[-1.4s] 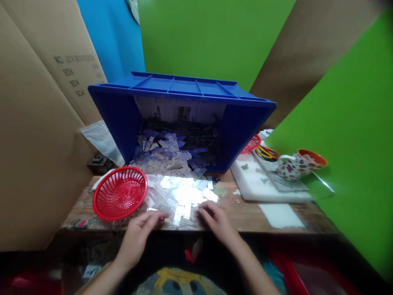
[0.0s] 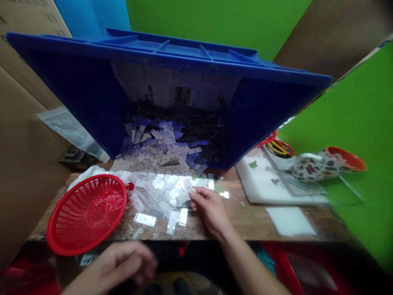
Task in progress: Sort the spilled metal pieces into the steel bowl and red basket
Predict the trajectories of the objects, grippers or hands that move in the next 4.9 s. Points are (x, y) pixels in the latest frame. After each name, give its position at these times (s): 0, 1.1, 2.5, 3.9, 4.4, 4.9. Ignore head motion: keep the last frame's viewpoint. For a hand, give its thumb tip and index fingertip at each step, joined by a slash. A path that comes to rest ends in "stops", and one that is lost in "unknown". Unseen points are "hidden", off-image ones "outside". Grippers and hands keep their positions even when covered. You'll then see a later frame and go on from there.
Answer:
round red plastic basket: (88, 214) (88, 214) (88, 214) (180, 167) stops
bunch of red and silver metal pieces: hidden hidden hidden (115, 198) (81, 207) (92, 212)
flat silver metal piece: (184, 198) (178, 216) (180, 214) hidden hidden hidden
left hand: (143, 257)/(151, 263) (169, 225)/(169, 224) (173, 205)/(171, 204) (102, 201)/(99, 198) (89, 207)/(91, 206) (85, 208)/(96, 200)
right hand: (190, 192)/(188, 193) (186, 207)/(183, 201) (184, 200)/(186, 206) (182, 176)/(185, 162) (131, 184)/(127, 185) (116, 193)/(113, 190)

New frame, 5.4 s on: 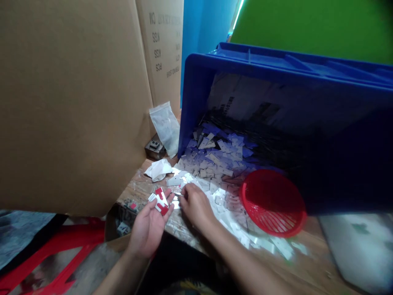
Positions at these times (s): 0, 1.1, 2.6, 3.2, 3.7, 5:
bunch of red and silver metal pieces: (160, 201) (159, 204) (153, 198) (164, 197) (179, 186) (165, 196)
left hand: (159, 199)/(161, 187) (145, 194)/(160, 186) (163, 188)/(162, 188) (175, 190)/(173, 187) (195, 187)/(187, 185) (168, 186)/(173, 182)
right hand: (184, 196)/(183, 196) (177, 204)/(184, 202) (176, 179)/(174, 177) (194, 184)/(193, 186) (207, 179)/(203, 182) (186, 185)/(184, 188)

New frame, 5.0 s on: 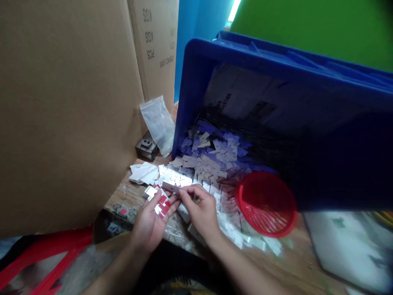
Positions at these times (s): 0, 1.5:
left hand: (162, 190)/(167, 185) (154, 197)/(158, 191)
right hand: (182, 190)/(179, 193) (183, 196)/(182, 200)

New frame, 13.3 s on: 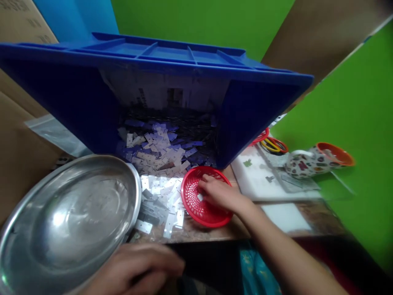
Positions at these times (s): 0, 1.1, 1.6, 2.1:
round red plastic basket: (207, 197) (233, 185) (230, 188) (230, 188)
small stack of silver metal plates: hidden (170, 221) (172, 225) (172, 211)
left hand: (159, 276)/(171, 269) (170, 225)/(165, 229) (175, 218)/(169, 225) (173, 213)/(170, 206)
right hand: (207, 194)/(198, 188) (226, 206)/(223, 201) (182, 201)/(185, 194) (184, 199)/(184, 195)

